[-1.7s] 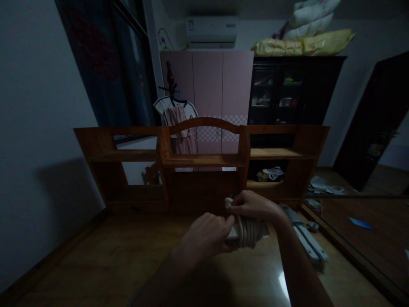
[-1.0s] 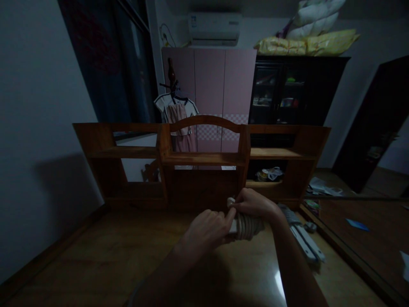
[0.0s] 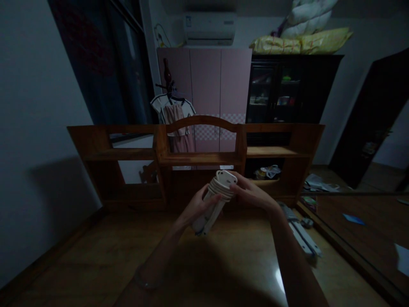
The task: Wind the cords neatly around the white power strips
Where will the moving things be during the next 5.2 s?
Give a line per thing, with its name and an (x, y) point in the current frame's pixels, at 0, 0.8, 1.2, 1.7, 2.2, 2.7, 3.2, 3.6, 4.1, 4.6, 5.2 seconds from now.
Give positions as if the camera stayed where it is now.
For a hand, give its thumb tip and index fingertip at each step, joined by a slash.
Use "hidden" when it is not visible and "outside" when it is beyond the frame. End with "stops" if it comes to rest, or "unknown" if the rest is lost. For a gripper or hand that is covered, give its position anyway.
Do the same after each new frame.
white power strip with cream cord: (214, 201) (215, 199) (215, 201) (218, 209) (211, 209) (209, 211) (209, 209) (210, 208) (211, 207) (210, 203) (205, 208)
left hand: (221, 195)/(220, 189) (221, 193)/(221, 189) (221, 194)/(223, 189) (212, 192)/(222, 190) (198, 182)/(215, 179) (196, 180)/(215, 182) (198, 181)/(213, 182) (202, 182)/(216, 183) (208, 186)/(219, 191) (211, 187)/(216, 185) (203, 181)/(208, 176)
right hand: (232, 185)/(225, 173) (224, 190)/(224, 165) (222, 192)/(225, 172) (224, 203)/(225, 174) (213, 204)/(217, 175) (209, 198)/(218, 178) (209, 199)/(218, 171) (209, 194)/(220, 180) (214, 191)/(226, 182) (216, 193)/(221, 181) (213, 196)/(213, 177)

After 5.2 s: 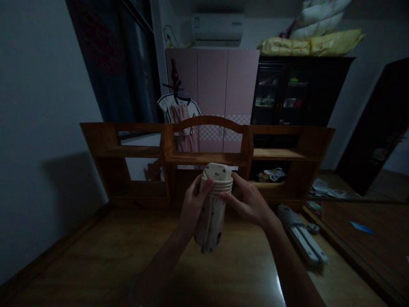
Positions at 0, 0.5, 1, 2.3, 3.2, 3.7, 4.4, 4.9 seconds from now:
white power strip with cream cord: (213, 207) (212, 208) (212, 208) (213, 208) (200, 191) (196, 192) (203, 200) (210, 209)
left hand: (211, 181)/(215, 176) (208, 180)/(215, 177) (206, 179)/(216, 177) (211, 182)/(213, 178) (186, 172)/(194, 170) (182, 170)/(194, 167) (184, 170)/(198, 168) (195, 174)/(212, 175)
right hand: (221, 196)/(221, 177) (218, 199)/(221, 179) (216, 199)/(218, 177) (212, 205)/(217, 177) (203, 205)/(201, 203) (200, 206)/(203, 212) (215, 183)/(202, 192) (224, 186)/(228, 177)

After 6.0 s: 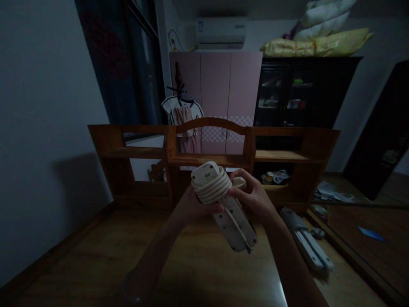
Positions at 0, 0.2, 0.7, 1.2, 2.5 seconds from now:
white power strip with cream cord: (224, 206) (220, 205) (227, 207) (230, 207) (267, 238)
left hand: (221, 207)/(219, 181) (219, 205)/(213, 182) (223, 199)/(223, 182) (225, 198)/(223, 185) (270, 226)/(257, 220)
right hand: (228, 190)/(232, 183) (227, 190)/(229, 184) (229, 189)/(233, 183) (241, 188)/(241, 188) (279, 226)/(277, 230)

